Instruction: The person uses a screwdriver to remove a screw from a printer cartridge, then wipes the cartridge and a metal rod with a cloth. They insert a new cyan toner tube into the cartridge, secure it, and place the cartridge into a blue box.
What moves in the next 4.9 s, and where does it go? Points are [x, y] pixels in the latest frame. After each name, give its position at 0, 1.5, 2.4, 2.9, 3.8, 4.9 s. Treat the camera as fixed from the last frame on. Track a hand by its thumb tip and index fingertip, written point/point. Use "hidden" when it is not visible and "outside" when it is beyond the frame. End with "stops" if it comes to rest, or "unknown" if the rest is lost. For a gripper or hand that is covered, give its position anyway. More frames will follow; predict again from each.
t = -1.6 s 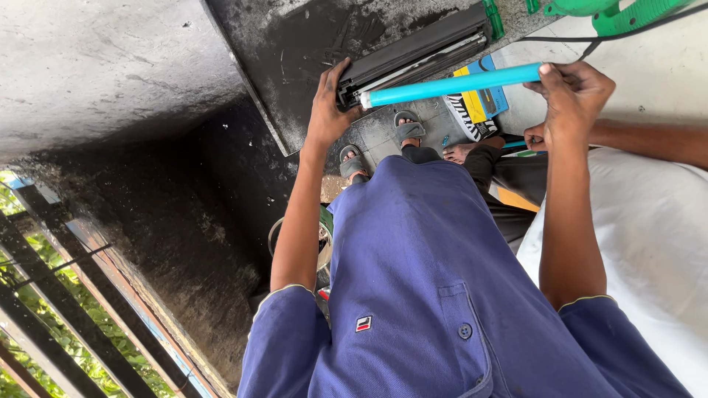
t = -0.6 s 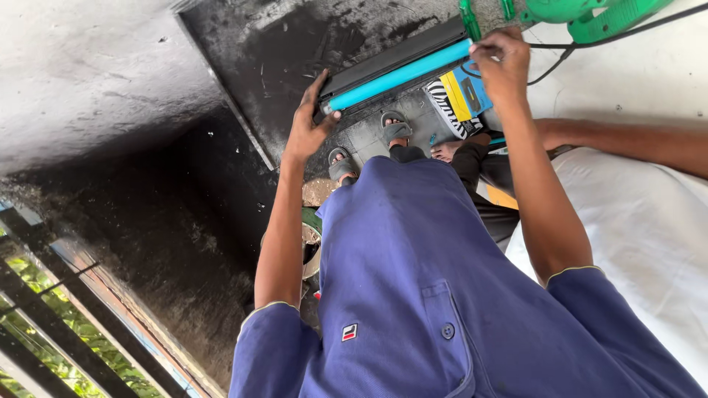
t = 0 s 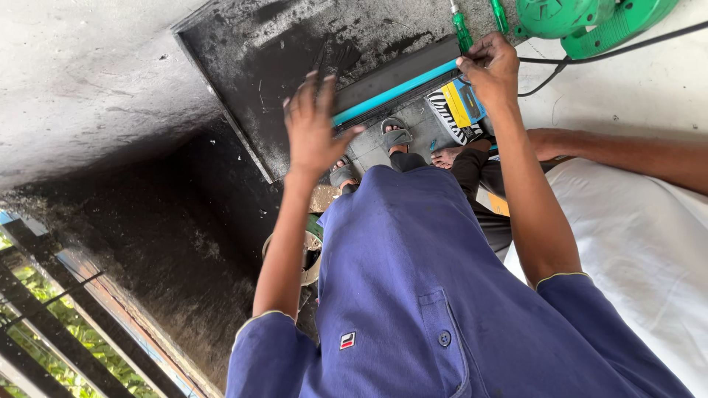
black printer cartridge: [396, 81] [369, 96] [365, 103] stops
cyan toner tube: [396, 92] [365, 110] stops
left hand: [365, 127]/[336, 76] [408, 81]/[412, 43] [426, 103]/[424, 51] [427, 103]/[424, 52] [430, 97]/[424, 53] [416, 89]/[420, 58]
right hand: [462, 57]/[475, 51] outside [448, 77]/[451, 74] [443, 86]/[450, 73] [440, 90]/[452, 74] [439, 88]/[450, 79]

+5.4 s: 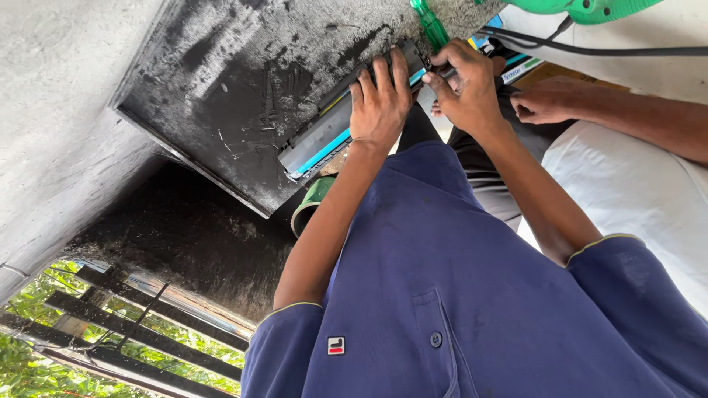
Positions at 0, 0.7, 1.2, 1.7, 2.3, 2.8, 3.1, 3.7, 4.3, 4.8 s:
black printer cartridge: [346, 117] [343, 115] [341, 115] [341, 118] [338, 120] [342, 119] [345, 134] [341, 140] [337, 121] [338, 126]
cyan toner tube: [344, 135] [331, 144] [332, 141] [335, 140] [330, 140] [320, 153] [308, 167] [372, 141] [321, 151] [347, 167]
large green-handled screwdriver: [426, 17] [426, 17] [426, 17] [426, 17] [426, 17] [431, 19] [517, 75] [518, 101] [456, 35] [456, 35]
left hand: [404, 82]/[391, 47] [418, 83]/[385, 34] [412, 97]/[385, 42] [411, 97]/[386, 47] [406, 94]/[382, 45] [402, 110]/[385, 47] [392, 144]/[378, 81] [384, 148]/[365, 92] [396, 116]/[379, 57] [372, 137]/[348, 68]
right hand: [424, 76]/[437, 62] [423, 72]/[432, 55] [421, 77]/[430, 63] [419, 77]/[428, 64] [434, 45]/[434, 34] [446, 16]/[455, 12] [508, 66]/[526, 45] [478, 96]/[494, 83] [444, 82]/[445, 70] [388, 140]/[390, 105]

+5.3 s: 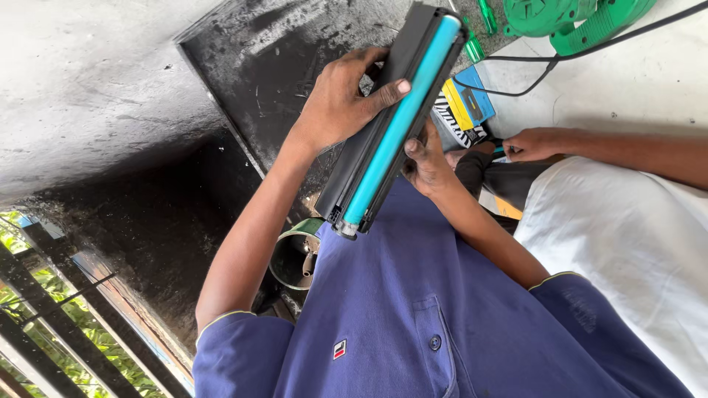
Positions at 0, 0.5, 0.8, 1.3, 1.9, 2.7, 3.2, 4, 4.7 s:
black printer cartridge: [389, 119] [389, 125] [393, 123] [352, 115] [338, 58] [334, 70] stops
blue cardboard box: [469, 97] [469, 97] [469, 97] [469, 97] [469, 97] [469, 97] hidden hidden [507, 232]
left hand: [409, 89]/[391, 51] [407, 91]/[387, 58] [391, 79]/[386, 57] [363, 126]/[326, 76] [356, 66]/[306, 24] [405, 216]/[407, 185] [347, 218]/[337, 194] [337, 229]/[325, 201] [484, 229]/[468, 192]
right hand: [409, 141]/[403, 106] [415, 145]/[400, 108] [410, 144]/[402, 97] [440, 117]/[414, 118] [519, 100]/[502, 112] [486, 113]/[493, 116] [492, 122]/[518, 114] [496, 130]/[541, 107] [504, 283]/[570, 245]

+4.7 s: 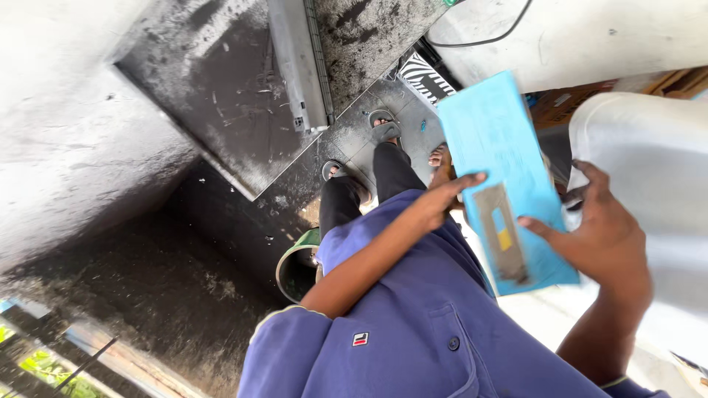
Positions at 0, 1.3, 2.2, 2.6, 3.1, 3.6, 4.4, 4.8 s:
blue cardboard box: [507, 182] [301, 178] [315, 142] [384, 60] [396, 41] [389, 34] [397, 33] [394, 44]
left hand: [480, 179]/[456, 150] [271, 216]/[278, 190] [280, 177]/[278, 151] [343, 66]/[323, 47] [367, 58]/[344, 38] [358, 63]/[361, 59] [353, 56]/[365, 55] [338, 62]/[357, 73]
right hand: [511, 224]/[567, 169] [350, 9]/[354, 1] unknown

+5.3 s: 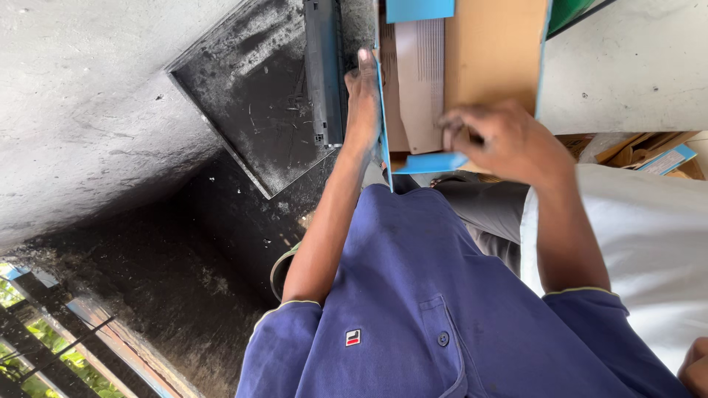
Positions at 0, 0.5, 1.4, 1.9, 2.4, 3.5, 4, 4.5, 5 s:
black printer cartridge: [324, 66] [324, 66] hidden hidden hidden [335, 71] [381, 55] [305, 116] [355, 135]
blue cardboard box: [437, 72] [448, 66] [442, 73] [424, 77] [370, 89] [228, 234] [261, 203] [347, 150] [371, 136]
left hand: [362, 66]/[373, 57] [336, 63]/[353, 60] [374, 93]/[342, 56] [372, 54]/outside [244, 6]/outside [188, 303]/[177, 298] [205, 265]/[188, 261] [267, 184]/[252, 173] [284, 176]/[266, 152]
right hand: [446, 144]/[444, 122] [472, 142]/[463, 141] [462, 159]/[459, 167] [449, 158]/[449, 166] [438, 167]/[442, 169] [321, 85]/[355, 37] [381, 42]/[383, 3] [336, 160]/[314, 79] [386, 156]/[355, 103]

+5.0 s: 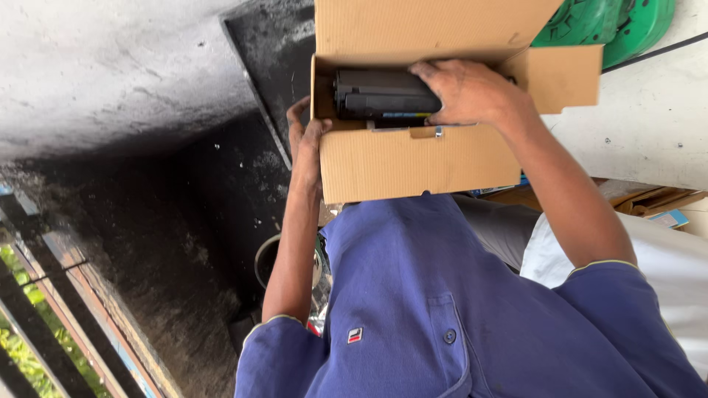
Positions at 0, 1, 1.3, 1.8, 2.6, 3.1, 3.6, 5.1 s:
black printer cartridge: [409, 95] [422, 116] [410, 116] [415, 124] hidden hidden hidden hidden
blue cardboard box: [418, 105] [422, 125] [422, 128] [415, 131] [411, 124] [423, 110] [443, 96] [437, 51]
left hand: [328, 124]/[310, 101] [329, 131]/[317, 100] [257, 129]/[302, 106] [323, 118]/[309, 85] [316, 143]/[298, 91] [299, 104]/[325, 112] [296, 86]/[322, 82] outside
right hand: [429, 127]/[412, 69] [542, 128]/[515, 113] [528, 148]/[508, 132] [522, 153]/[504, 125] [504, 152]/[518, 94] [524, 149]/[517, 108] [538, 136]/[538, 100] [448, 101]/[491, 81]

